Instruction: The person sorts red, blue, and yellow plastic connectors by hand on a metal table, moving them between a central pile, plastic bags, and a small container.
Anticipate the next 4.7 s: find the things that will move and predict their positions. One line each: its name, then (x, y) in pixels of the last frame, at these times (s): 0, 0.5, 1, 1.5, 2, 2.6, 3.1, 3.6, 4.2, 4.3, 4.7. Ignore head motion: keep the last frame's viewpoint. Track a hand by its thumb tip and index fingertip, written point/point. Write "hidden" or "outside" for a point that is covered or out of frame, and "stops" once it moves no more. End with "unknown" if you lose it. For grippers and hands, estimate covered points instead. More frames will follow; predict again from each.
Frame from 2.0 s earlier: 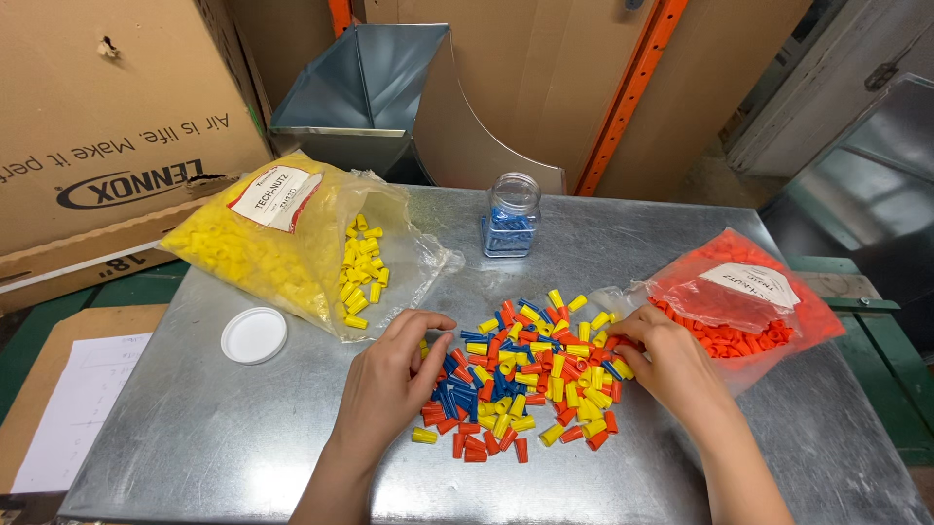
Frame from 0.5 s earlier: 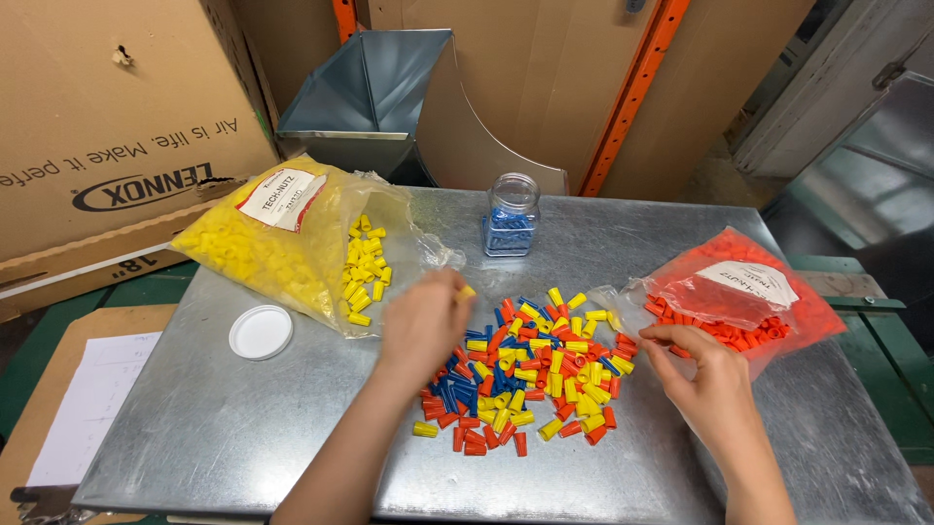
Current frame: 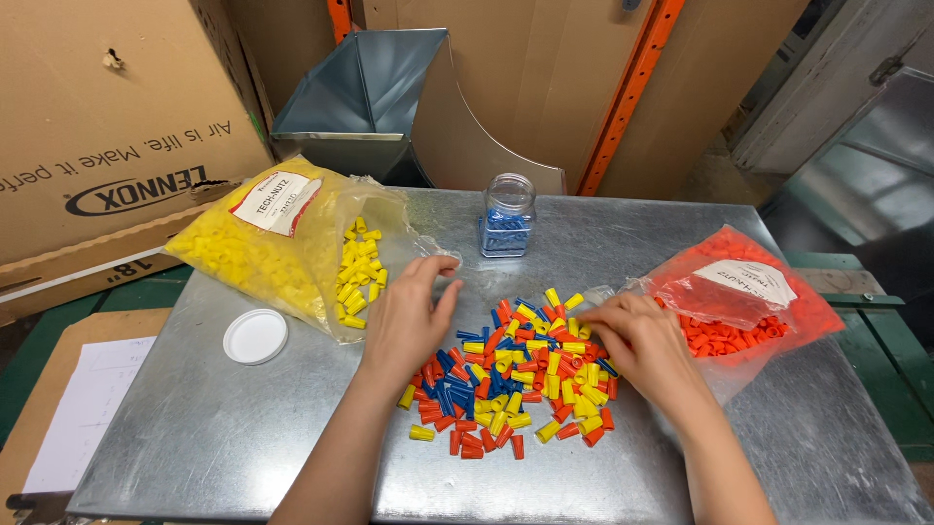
yellow wire connector: (474, 347) (474, 347) (474, 347) (481, 351) (486, 359) (454, 283) hidden hidden hidden hidden hidden
red wire connector: hidden hidden hidden hidden (503, 308) (540, 289) hidden hidden hidden hidden hidden
blue plastic connector: hidden hidden hidden hidden hidden hidden hidden hidden (462, 327) (462, 326) (474, 270)
left hand: (453, 287)/(451, 263) (467, 304)/(474, 288) (484, 326)/(488, 319) (484, 358)/(483, 345) (476, 361)/(484, 351) (457, 321)/(463, 305) (449, 279)/(437, 258) (446, 291)/(445, 273) (471, 333)/(478, 327) (472, 332)/(476, 327) (481, 289)/(464, 280)
right hand: (599, 329)/(585, 320) (586, 325)/(580, 316) (719, 327)/(708, 306) (611, 315)/(600, 303) (513, 308)/(494, 299) (538, 302)/(533, 292) (715, 329)/(703, 317) (500, 308)/(489, 295) (683, 339)/(690, 329) (708, 339)/(713, 328) (552, 315)/(534, 306)

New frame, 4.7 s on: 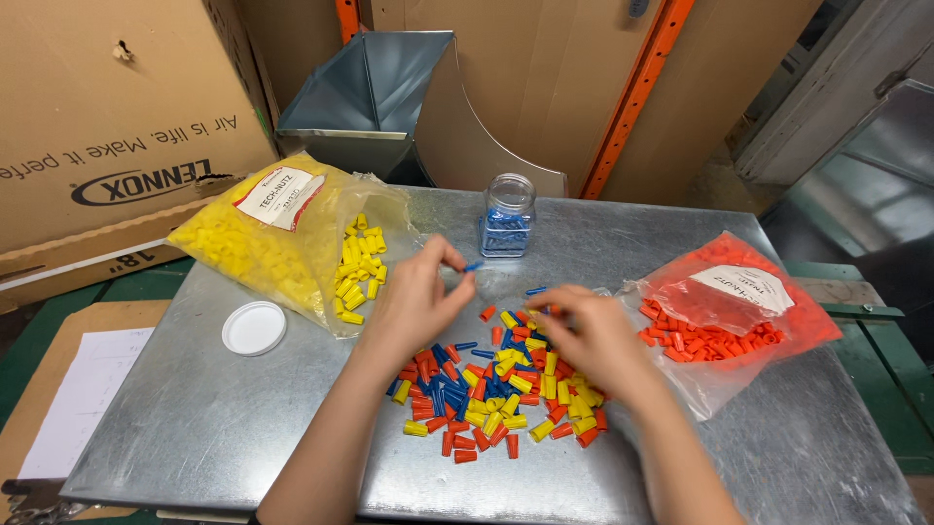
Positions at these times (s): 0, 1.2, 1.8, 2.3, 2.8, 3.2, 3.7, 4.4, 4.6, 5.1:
red wire connector: (487, 312) (506, 311) (522, 307) hidden hidden hidden hidden hidden hidden hidden
blue plastic connector: (482, 353) (482, 353) (492, 269) (502, 192) hidden hidden hidden hidden hidden hidden
yellow wire connector: hidden hidden hidden hidden hidden hidden hidden (533, 305) (533, 305) (368, 227)
left hand: (479, 286)/(463, 277) (471, 341)/(469, 323) (462, 315)/(466, 312) (506, 198)/(494, 190) (505, 227)/(503, 213) (461, 293)/(463, 281) (474, 324)/(467, 317) (525, 305)/(533, 295) (527, 309)/(529, 301) (390, 267)/(372, 240)
right hand: (549, 314)/(532, 304) (513, 319)/(504, 316) (520, 320)/(509, 301) (719, 338)/(697, 327) (642, 310)/(629, 303) (544, 294)/(541, 283) (379, 251)/(377, 246) (576, 296)/(561, 279) (581, 295)/(565, 280) (564, 302)/(557, 294)

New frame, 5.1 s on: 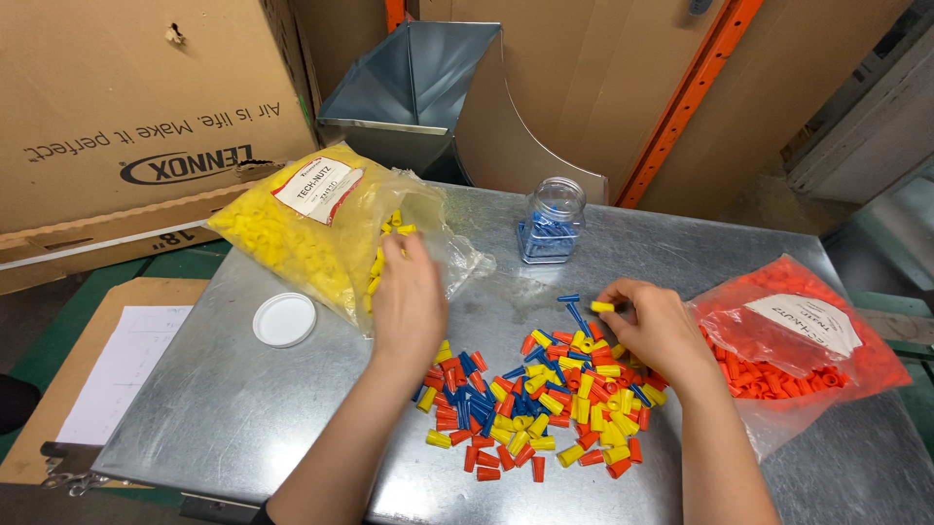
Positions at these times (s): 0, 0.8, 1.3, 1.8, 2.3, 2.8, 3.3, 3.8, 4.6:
yellow wire connector: hidden hidden (443, 359) (433, 341) (405, 242) hidden hidden hidden hidden
yellow wire connector: hidden hidden (448, 350) (459, 346) (488, 302) hidden hidden hidden hidden
blue plastic connector: hidden hidden hidden hidden (478, 360) (478, 360) (478, 360) (486, 348) (496, 331)
left hand: (425, 272)/(409, 242) (452, 316)/(452, 303) (437, 344)/(444, 345) (433, 350)/(424, 339) (427, 277)/(412, 269) (463, 298)/(458, 301) (475, 323)/(484, 312) (461, 351)/(479, 346) (470, 359)/(478, 346)
right hand: (606, 322)/(599, 312) (494, 302)/(487, 300) (487, 347)/(482, 347) (463, 353)/(461, 346) (496, 317)/(492, 305) (403, 229)/(398, 214) (560, 324)/(547, 308) (509, 343)/(500, 337) (502, 340)/(505, 332)

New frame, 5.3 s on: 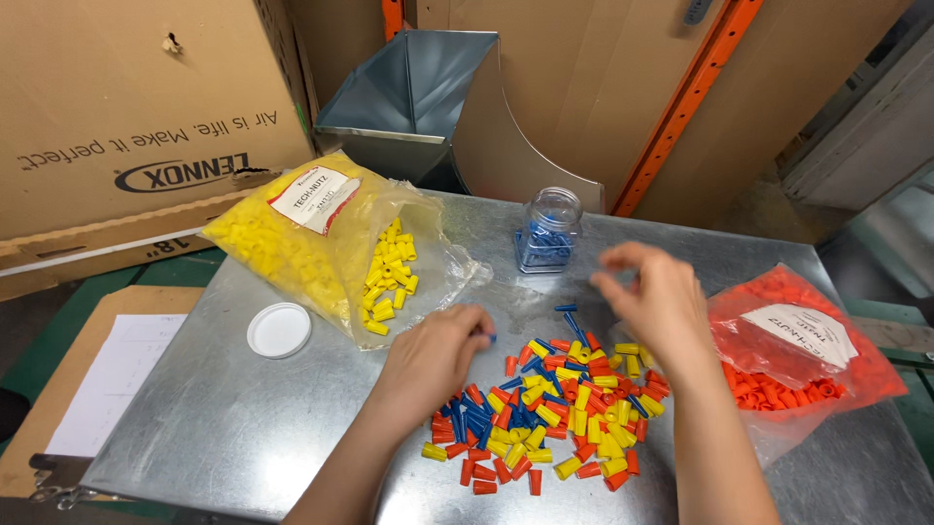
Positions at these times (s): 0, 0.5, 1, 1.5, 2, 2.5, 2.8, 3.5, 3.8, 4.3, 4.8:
blue plastic connector: (566, 308) (566, 308) (566, 308) (571, 310) (583, 243) hidden hidden hidden hidden hidden hidden
blue plastic connector: (489, 337) (563, 193) hidden hidden hidden hidden hidden hidden hidden hidden hidden
blue plastic connector: (572, 322) (571, 319) (565, 195) hidden hidden hidden hidden hidden hidden hidden hidden
red wire connector: hidden hidden hidden (601, 339) (599, 338) (677, 352) hidden hidden hidden hidden hidden
left hand: (483, 348)/(490, 349) (560, 196)/(564, 193) (558, 306)/(560, 292) (565, 320)/(560, 320) (571, 259)/(567, 262) (556, 272)/(559, 245) (515, 316)/(505, 299) (510, 339)/(506, 326) (510, 337)/(505, 324) (493, 340)/(499, 325) (497, 345)/(503, 332)
right hand: (602, 271)/(599, 252) (574, 332)/(577, 331) (584, 207)/(584, 201) (624, 291)/(621, 280) (602, 344)/(604, 333) (671, 365)/(677, 349) (755, 364)/(737, 339) (684, 367)/(684, 351) (671, 356)/(673, 335) (563, 346)/(557, 331) (444, 263)/(439, 236)

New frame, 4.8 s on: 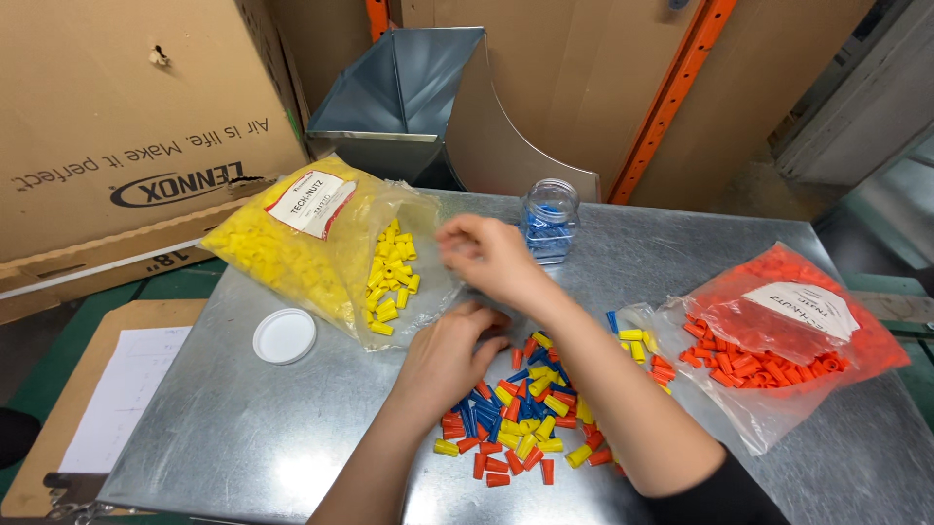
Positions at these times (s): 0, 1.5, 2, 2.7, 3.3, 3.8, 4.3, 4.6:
blue plastic connector: hidden (547, 330) (563, 189) hidden hidden hidden hidden hidden
left hand: (501, 340)/(506, 327) (518, 362)/(518, 341) (506, 355)/(507, 336) (521, 356)/(517, 338) (773, 336)/(770, 317) (708, 319)/(721, 304) (538, 354)/(546, 337) (544, 354)/(556, 345)
right hand: (444, 261)/(437, 235) (553, 344)/(556, 338) (585, 187)/(575, 178) (545, 354)/(535, 345) (785, 350)/(772, 331) (769, 337)/(760, 323) (619, 356)/(600, 338) (599, 355)/(593, 340)

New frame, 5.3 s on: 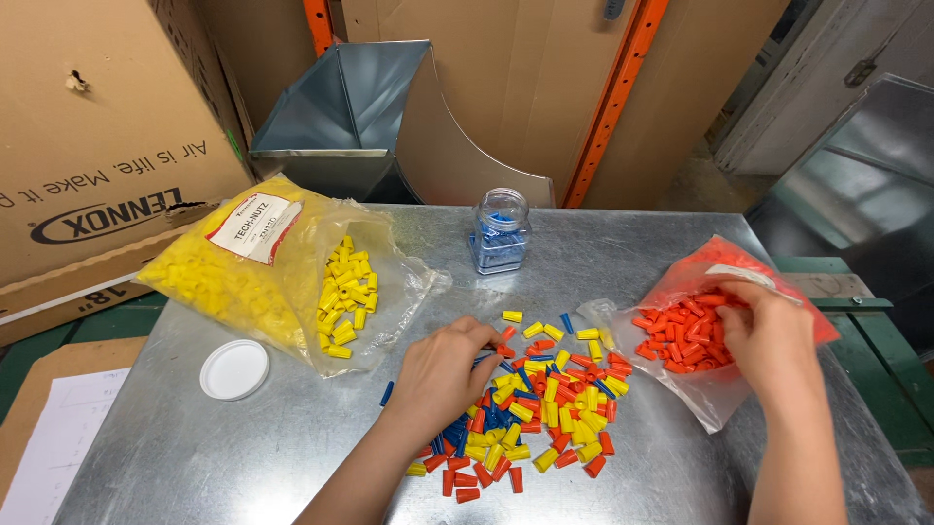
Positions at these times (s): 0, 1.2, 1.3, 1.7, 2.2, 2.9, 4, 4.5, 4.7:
yellow wire connector: (512, 315) (518, 314) (518, 313) (459, 288) (389, 259) hidden hidden hidden hidden
yellow wire connector: hidden (619, 380) (618, 379) (527, 306) hidden hidden hidden hidden hidden
yellow wire connector: hidden hidden hidden hidden hidden (529, 325) (400, 249) hidden hidden
left hand: (499, 357)/(502, 345) (526, 324)/(534, 309) (507, 324)/(517, 309) (513, 334)/(516, 313) (398, 270)/(393, 264) (468, 317)/(472, 312) (453, 306)/(439, 316) (455, 365)/(449, 351) (466, 385)/(462, 367)
right hand: (733, 312)/(719, 291) (627, 390)/(625, 371) (620, 386)/(623, 374) (534, 326)/(535, 303) (433, 259)/(422, 239) (577, 324)/(572, 303) (391, 262)/(391, 255) (487, 372)/(486, 353) (493, 362)/(494, 354)

